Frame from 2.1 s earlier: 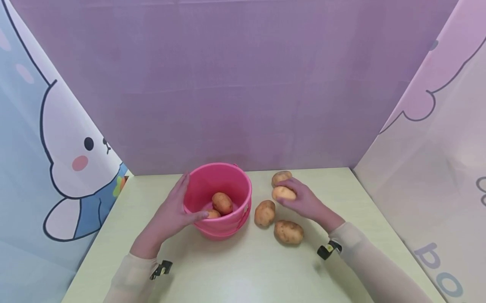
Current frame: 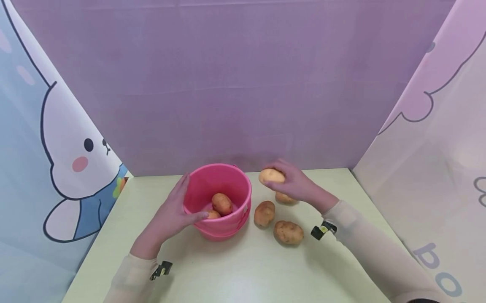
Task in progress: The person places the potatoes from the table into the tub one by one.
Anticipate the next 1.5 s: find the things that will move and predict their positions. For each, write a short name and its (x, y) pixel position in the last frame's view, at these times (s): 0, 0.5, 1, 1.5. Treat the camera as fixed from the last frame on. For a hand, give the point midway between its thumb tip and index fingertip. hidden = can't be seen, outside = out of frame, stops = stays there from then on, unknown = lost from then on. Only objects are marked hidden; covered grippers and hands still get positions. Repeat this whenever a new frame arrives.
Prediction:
pale oval potato: (272, 177) (264, 173) (255, 172) (244, 173)
right hand: (261, 178) (253, 175) (244, 174) (234, 175)

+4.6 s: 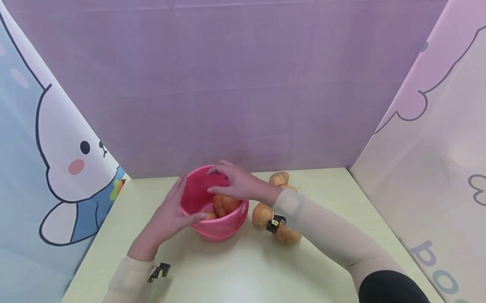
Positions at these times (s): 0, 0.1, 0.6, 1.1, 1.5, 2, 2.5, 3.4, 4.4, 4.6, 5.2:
large speckled potato: (288, 234) (288, 234) (288, 234) (288, 234) (288, 234) (285, 232) (285, 231) (283, 230) (283, 208) (279, 202) (272, 191)
right hand: (207, 185) (209, 185) (238, 186) (266, 205) (275, 218) (276, 228) (274, 229) (272, 231) (271, 210) (269, 204) (261, 193)

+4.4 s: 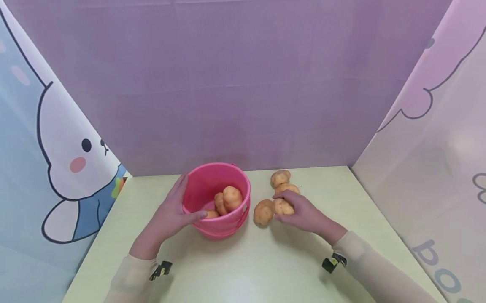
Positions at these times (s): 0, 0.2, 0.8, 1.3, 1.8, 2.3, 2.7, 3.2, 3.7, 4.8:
large speckled potato: (285, 207) (282, 201) (274, 190) (266, 181) (252, 173) (237, 171) (231, 171) (219, 174) (210, 178) (202, 180)
right hand: (273, 208) (271, 203) (263, 191) (254, 184) (239, 177) (224, 175) (219, 176) (207, 178) (198, 182) (189, 185)

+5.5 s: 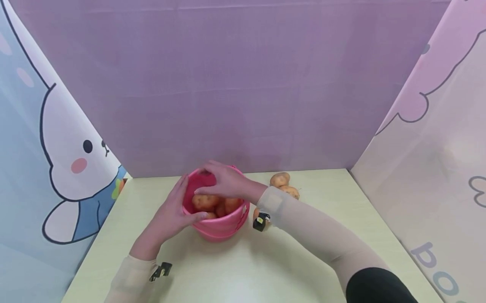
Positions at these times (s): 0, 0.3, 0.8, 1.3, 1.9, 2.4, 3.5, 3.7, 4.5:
right hand: (194, 184) (202, 182) (224, 181) (252, 184) (277, 190) (285, 193) (281, 194) (279, 196) (277, 198)

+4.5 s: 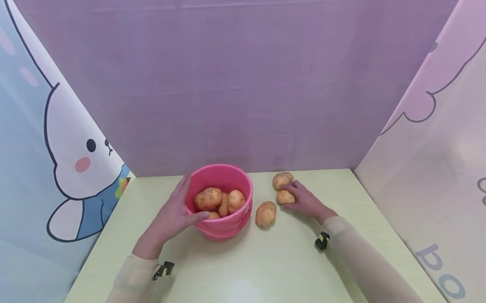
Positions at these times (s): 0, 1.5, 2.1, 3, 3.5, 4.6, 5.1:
golden oval potato: (286, 197) (287, 196) (287, 193) (286, 191) (285, 190) (282, 182) (280, 178)
right hand: (279, 198) (279, 198) (280, 193) (279, 192) (278, 191) (274, 183) (272, 180)

